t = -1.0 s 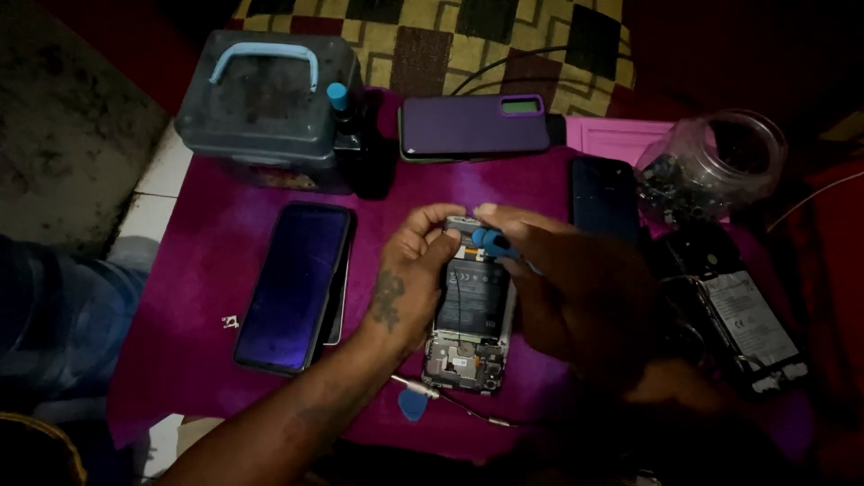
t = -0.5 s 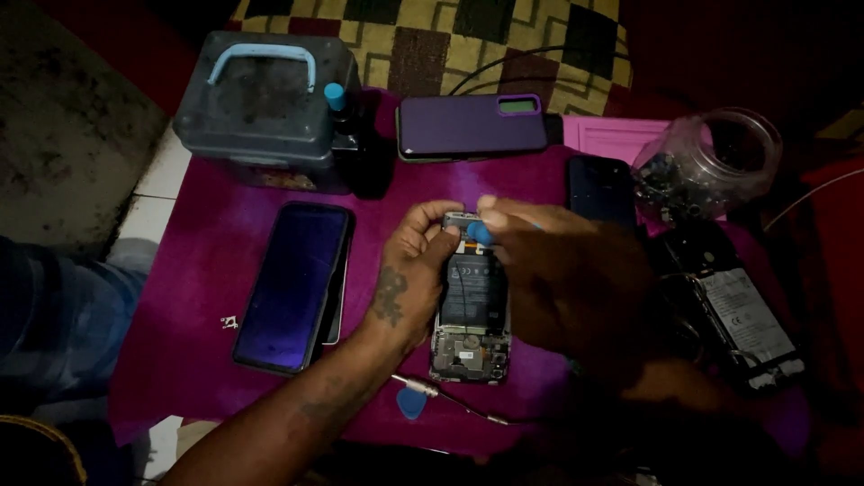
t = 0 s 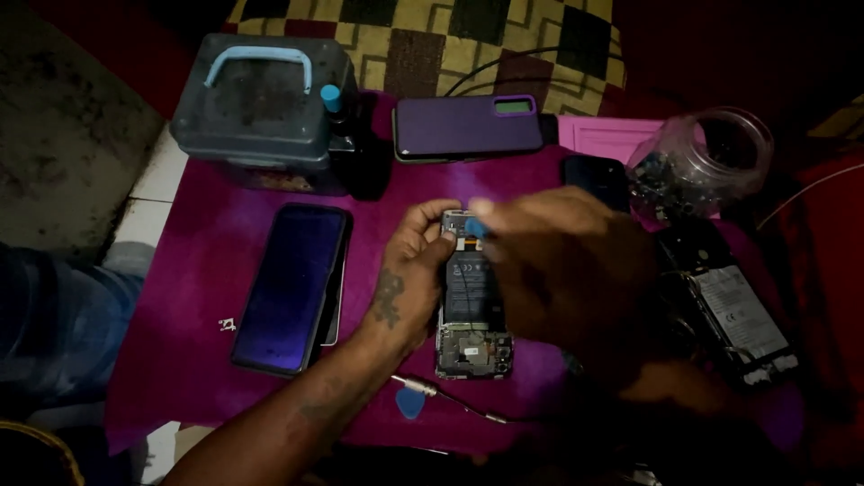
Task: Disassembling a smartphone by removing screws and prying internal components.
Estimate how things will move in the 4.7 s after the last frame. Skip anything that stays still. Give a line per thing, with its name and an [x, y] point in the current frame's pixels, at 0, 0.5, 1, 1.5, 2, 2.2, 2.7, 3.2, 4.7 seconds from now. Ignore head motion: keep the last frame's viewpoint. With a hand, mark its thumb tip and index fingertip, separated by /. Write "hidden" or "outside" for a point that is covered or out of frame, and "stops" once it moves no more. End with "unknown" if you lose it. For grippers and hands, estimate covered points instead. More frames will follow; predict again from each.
blue-handled precision screwdriver: [483, 227] [487, 228] [488, 226] [492, 223] [489, 225] [489, 227] [491, 224] [490, 222] [516, 209]
right hand: [503, 226]/[482, 217] [485, 233]/[482, 220] [509, 224]/[494, 210] [518, 226]/[495, 197] [498, 217]/[479, 196] [496, 215]/[489, 206] [496, 216]/[493, 203] [499, 211]/[490, 194] [527, 256]/[466, 185]

